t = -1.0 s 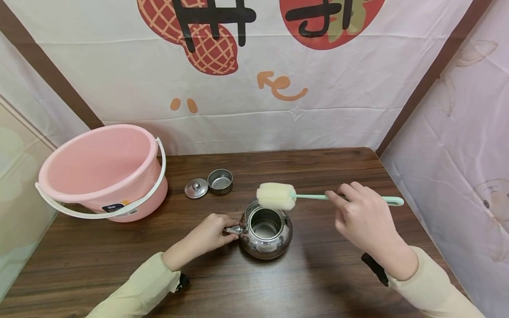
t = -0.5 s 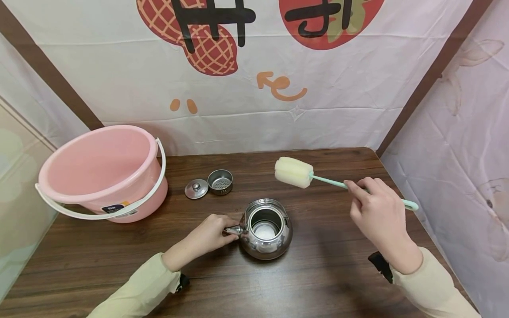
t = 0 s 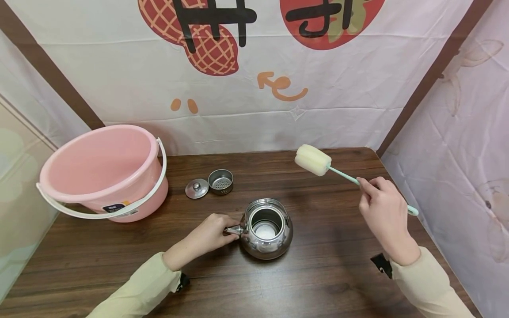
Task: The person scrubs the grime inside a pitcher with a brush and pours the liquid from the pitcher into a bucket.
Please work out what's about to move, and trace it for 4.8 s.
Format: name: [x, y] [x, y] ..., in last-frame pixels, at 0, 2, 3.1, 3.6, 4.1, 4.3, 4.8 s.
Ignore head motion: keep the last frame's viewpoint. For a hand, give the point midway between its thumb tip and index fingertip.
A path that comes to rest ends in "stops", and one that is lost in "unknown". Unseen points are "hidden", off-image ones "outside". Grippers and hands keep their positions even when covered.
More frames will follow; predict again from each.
sponge brush with mint green handle: [347, 177] [349, 192] [344, 203] stops
right hand: [352, 183] [348, 199] [345, 216] [345, 217] [340, 205] [332, 200] [303, 201]

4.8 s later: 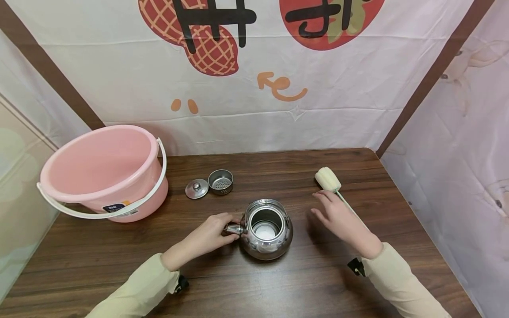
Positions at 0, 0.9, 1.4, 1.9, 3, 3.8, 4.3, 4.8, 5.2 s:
stainless steel pitcher (teapot): [266, 231] [266, 231] [268, 230] [268, 230] [265, 225] [258, 205] [250, 192] [241, 177] [229, 163]
left hand: [230, 229] [234, 230] [235, 229] [234, 229] [229, 222] [222, 203] [213, 188] [203, 174] [187, 160]
right hand: [303, 201] [277, 227] [275, 228] [272, 229] [268, 223] [265, 203] [257, 190] [250, 175] [241, 149]

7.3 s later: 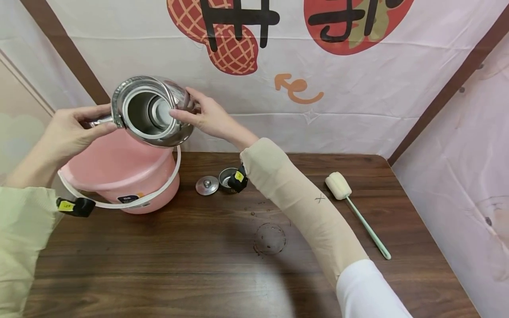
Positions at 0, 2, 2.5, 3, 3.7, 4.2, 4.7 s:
stainless steel pitcher (teapot): [154, 111] [120, 112] [116, 112] [115, 118] [112, 121] [105, 120] [112, 135]
left hand: [108, 118] [84, 132] [82, 135] [85, 141] [75, 140] unknown
right hand: [167, 102] [139, 102] [139, 101] [137, 110] [137, 116] [134, 114] [137, 125]

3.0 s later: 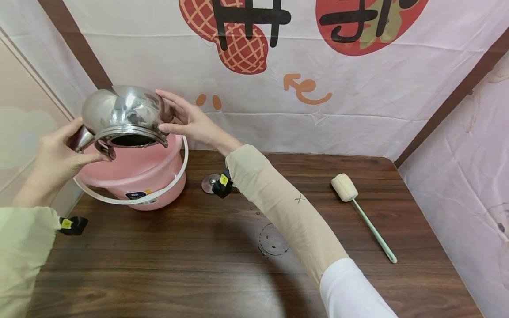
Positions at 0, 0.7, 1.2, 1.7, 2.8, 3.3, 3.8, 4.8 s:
stainless steel pitcher (teapot): [126, 116] [123, 119] [118, 118] [123, 133] [134, 130] [147, 132] [166, 137] [188, 151]
right hand: [149, 108] [148, 114] [146, 112] [148, 123] [156, 125] [169, 126] [187, 130] [206, 144]

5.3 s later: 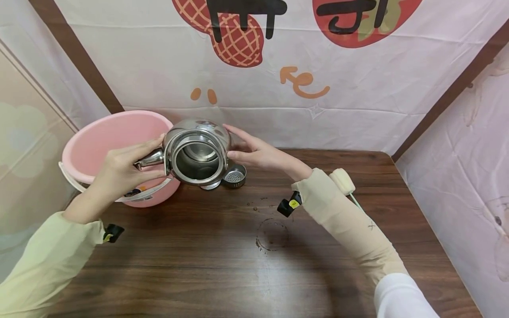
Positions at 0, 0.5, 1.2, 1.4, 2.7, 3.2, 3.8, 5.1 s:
stainless steel pitcher (teapot): [196, 153] [213, 156] [238, 156] [243, 158] [263, 181] [270, 190] [274, 201] [275, 220]
left hand: [156, 158] [172, 158] [198, 158] [201, 159] [227, 180] [234, 186] [239, 196] [244, 215]
right hand: [216, 140] [231, 144] [256, 147] [261, 149] [279, 174] [281, 186] [282, 198] [282, 217]

